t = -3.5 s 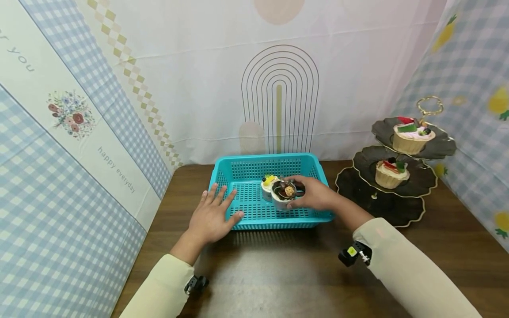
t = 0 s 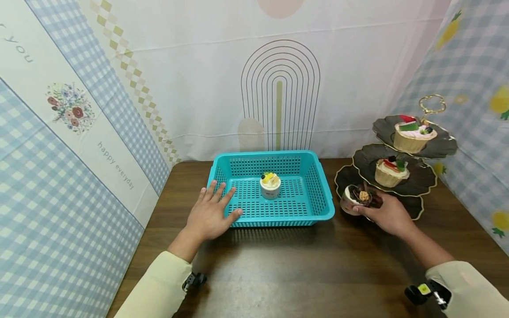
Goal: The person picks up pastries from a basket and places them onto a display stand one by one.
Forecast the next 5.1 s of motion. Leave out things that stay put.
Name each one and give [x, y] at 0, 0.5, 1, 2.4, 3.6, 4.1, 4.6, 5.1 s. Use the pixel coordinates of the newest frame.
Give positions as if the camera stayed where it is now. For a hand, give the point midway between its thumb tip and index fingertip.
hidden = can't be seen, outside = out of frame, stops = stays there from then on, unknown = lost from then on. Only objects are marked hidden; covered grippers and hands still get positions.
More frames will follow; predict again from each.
chocolate-topped cup pastry: [355, 200] [356, 194] [358, 192] [360, 191] hidden hidden [364, 191] [364, 191]
right hand: [361, 198] [362, 195] [367, 194] [371, 199] [340, 194] [321, 184] [303, 181] [291, 181]

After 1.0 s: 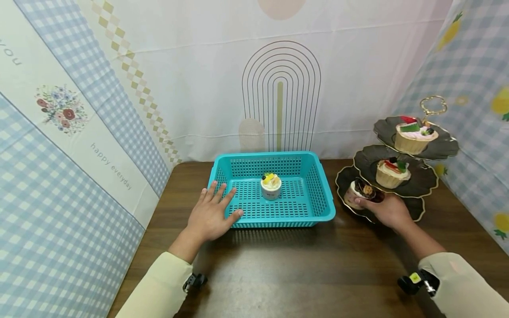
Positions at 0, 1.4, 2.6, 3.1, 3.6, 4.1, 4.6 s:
right hand: [368, 195] [372, 200] [340, 195] [322, 185] [303, 182] [292, 182] [286, 183]

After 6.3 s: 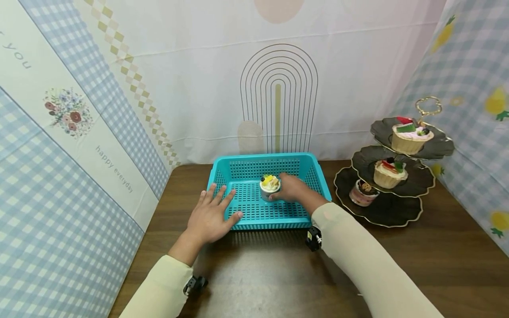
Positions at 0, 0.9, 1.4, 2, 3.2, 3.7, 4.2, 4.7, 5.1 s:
white cream cup pastry with yellow fruit: [270, 187] [270, 187] [272, 189] [275, 191] [296, 187] [308, 190] [322, 192] [335, 195] [349, 198]
right hand: [276, 186] [275, 186] [275, 189] [279, 190] [301, 186] [314, 187] [328, 189] [341, 191] [357, 196]

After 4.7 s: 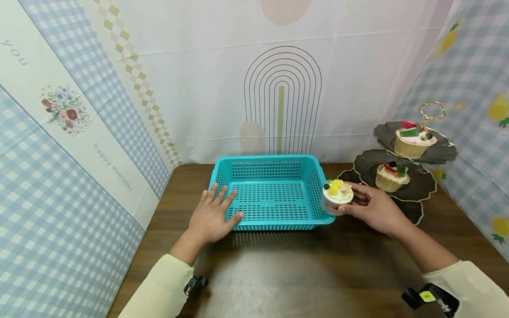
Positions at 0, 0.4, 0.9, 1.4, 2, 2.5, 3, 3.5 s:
white cream cup pastry with yellow fruit: [337, 197] [351, 201] [363, 208] [370, 213] [384, 214] [392, 213] [396, 212] [397, 210]
right hand: [343, 194] [358, 199] [370, 206] [377, 211] [392, 214] [400, 214] [405, 213] [407, 211]

